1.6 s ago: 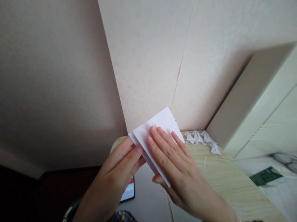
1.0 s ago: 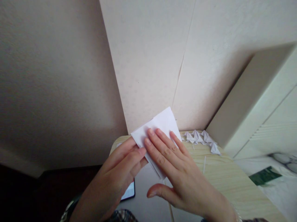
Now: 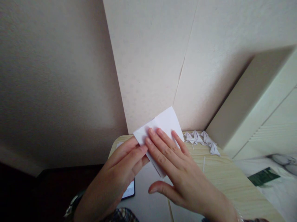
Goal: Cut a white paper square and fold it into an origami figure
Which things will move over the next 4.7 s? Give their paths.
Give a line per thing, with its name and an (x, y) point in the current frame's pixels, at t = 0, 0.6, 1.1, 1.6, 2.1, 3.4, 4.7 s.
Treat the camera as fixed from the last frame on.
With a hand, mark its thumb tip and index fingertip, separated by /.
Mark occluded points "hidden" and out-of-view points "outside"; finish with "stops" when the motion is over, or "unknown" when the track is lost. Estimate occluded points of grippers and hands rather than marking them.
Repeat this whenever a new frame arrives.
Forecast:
white paper square: (160, 140) (159, 140) (160, 141) (167, 156) (167, 162) (168, 175) (166, 179)
left hand: (149, 140)/(150, 136) (147, 141)/(150, 137) (147, 138)/(152, 132) (160, 154)/(163, 142) (159, 155)/(165, 145) (167, 160)/(171, 168) (166, 159)/(168, 178)
right hand: (146, 190)/(142, 143) (145, 189)/(141, 143) (147, 201)/(143, 142) (172, 137)/(173, 143) (176, 139)/(181, 152) (175, 142)/(176, 151) (172, 145)/(176, 159)

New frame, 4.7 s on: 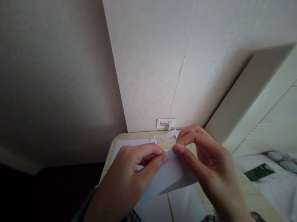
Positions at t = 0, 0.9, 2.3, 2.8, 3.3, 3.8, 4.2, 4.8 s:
white paper square: (168, 175) (159, 159) (146, 163) (139, 163) (135, 158) (129, 160) (124, 156) (122, 161)
left hand: (168, 156)/(170, 174) (150, 141)/(156, 149) (144, 143)/(148, 154) (139, 144)/(138, 158) (132, 138)/(134, 152) (126, 139)/(124, 158) (121, 137)/(122, 152) (119, 141)/(121, 157)
right hand: (174, 142)/(178, 155) (190, 145)/(190, 155) (169, 149)/(167, 156) (166, 146)/(165, 158) (160, 145)/(157, 151) (155, 145)/(156, 157) (147, 151)/(144, 152) (146, 152)/(145, 162)

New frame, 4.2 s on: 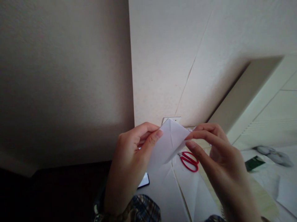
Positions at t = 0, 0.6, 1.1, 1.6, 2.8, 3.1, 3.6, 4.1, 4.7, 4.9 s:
white paper square: (167, 143) (168, 146) (170, 147) (167, 146) (137, 126) (141, 127) (158, 131) (165, 131) (168, 129) (169, 130)
left hand: (164, 128)/(165, 140) (166, 131)/(171, 142) (166, 132)/(169, 145) (163, 129)/(174, 135) (122, 117)/(125, 119) (126, 118)/(130, 120) (148, 119)/(149, 125) (155, 121)/(157, 127) (160, 120)/(161, 125) (161, 120)/(162, 126)
right hand: (184, 139)/(183, 139) (186, 140)/(186, 147) (185, 139)/(185, 148) (180, 145)/(180, 150) (149, 167)/(142, 161) (164, 155)/(153, 156) (164, 134)/(161, 134) (170, 134)/(171, 139) (169, 133)/(170, 141) (170, 133)/(174, 145)

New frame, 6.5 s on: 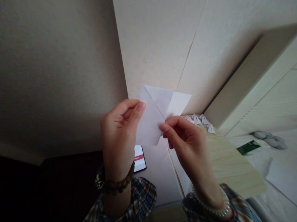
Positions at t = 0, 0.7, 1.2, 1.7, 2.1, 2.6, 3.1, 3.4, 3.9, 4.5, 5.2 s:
white paper square: (161, 112) (159, 111) (160, 111) (161, 121) (168, 124) (176, 110) (161, 123) (164, 126) (176, 127) (179, 126) (180, 127)
left hand: (146, 102)/(149, 107) (142, 99)/(146, 105) (142, 99)/(144, 104) (150, 107)/(153, 111) (163, 114)/(164, 107) (201, 129)/(178, 95) (147, 107)/(155, 101) (155, 110)/(162, 104) (167, 114)/(181, 119) (172, 113)/(184, 115) (172, 110)/(183, 116)
right hand: (158, 125)/(163, 136) (154, 133)/(157, 141) (155, 136)/(157, 144) (180, 123)/(183, 120) (184, 120)/(186, 126) (180, 127)/(180, 126) (163, 152)/(154, 139) (172, 145)/(164, 138) (178, 128)/(182, 134) (180, 122)/(183, 131) (180, 122)/(183, 132)

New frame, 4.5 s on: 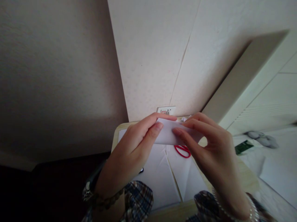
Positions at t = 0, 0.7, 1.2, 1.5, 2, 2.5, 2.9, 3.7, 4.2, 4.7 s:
white paper square: (173, 133) (174, 133) (168, 128) (166, 128) (168, 131) (168, 137) (165, 145) (165, 140) (161, 140) (158, 153)
left hand: (165, 119)/(178, 121) (165, 117)/(177, 122) (152, 112)/(162, 117) (149, 111)/(163, 115) (152, 118)/(162, 122) (155, 133)/(159, 133) (163, 132)/(169, 138) (158, 131)/(165, 136) (158, 128)/(166, 129) (163, 132)/(167, 134)
right hand: (174, 128)/(177, 137) (174, 128)/(177, 138) (185, 126)/(184, 139) (184, 122)/(192, 132) (188, 125)/(189, 130) (182, 128)/(185, 133) (179, 131)/(183, 136) (184, 124)/(178, 129) (182, 127)/(182, 134) (174, 135)/(180, 146)

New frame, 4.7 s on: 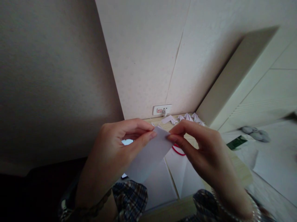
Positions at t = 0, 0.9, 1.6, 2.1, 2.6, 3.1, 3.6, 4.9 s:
white paper square: (149, 154) (154, 146) (169, 133) (166, 123) (167, 121) (170, 110) (166, 107) (165, 131)
left hand: (154, 132)/(158, 134) (150, 118)/(152, 124) (159, 132)/(161, 132) (155, 126)/(156, 128) (152, 125)/(153, 127) (158, 129)/(156, 128) (156, 131)/(156, 134) (155, 135)/(158, 141)
right hand: (166, 134)/(172, 146) (166, 128)/(170, 137) (181, 118)/(182, 127) (170, 126)/(173, 134) (169, 126)/(173, 135) (174, 123)/(180, 136) (169, 131)/(174, 134) (168, 132)/(174, 141)

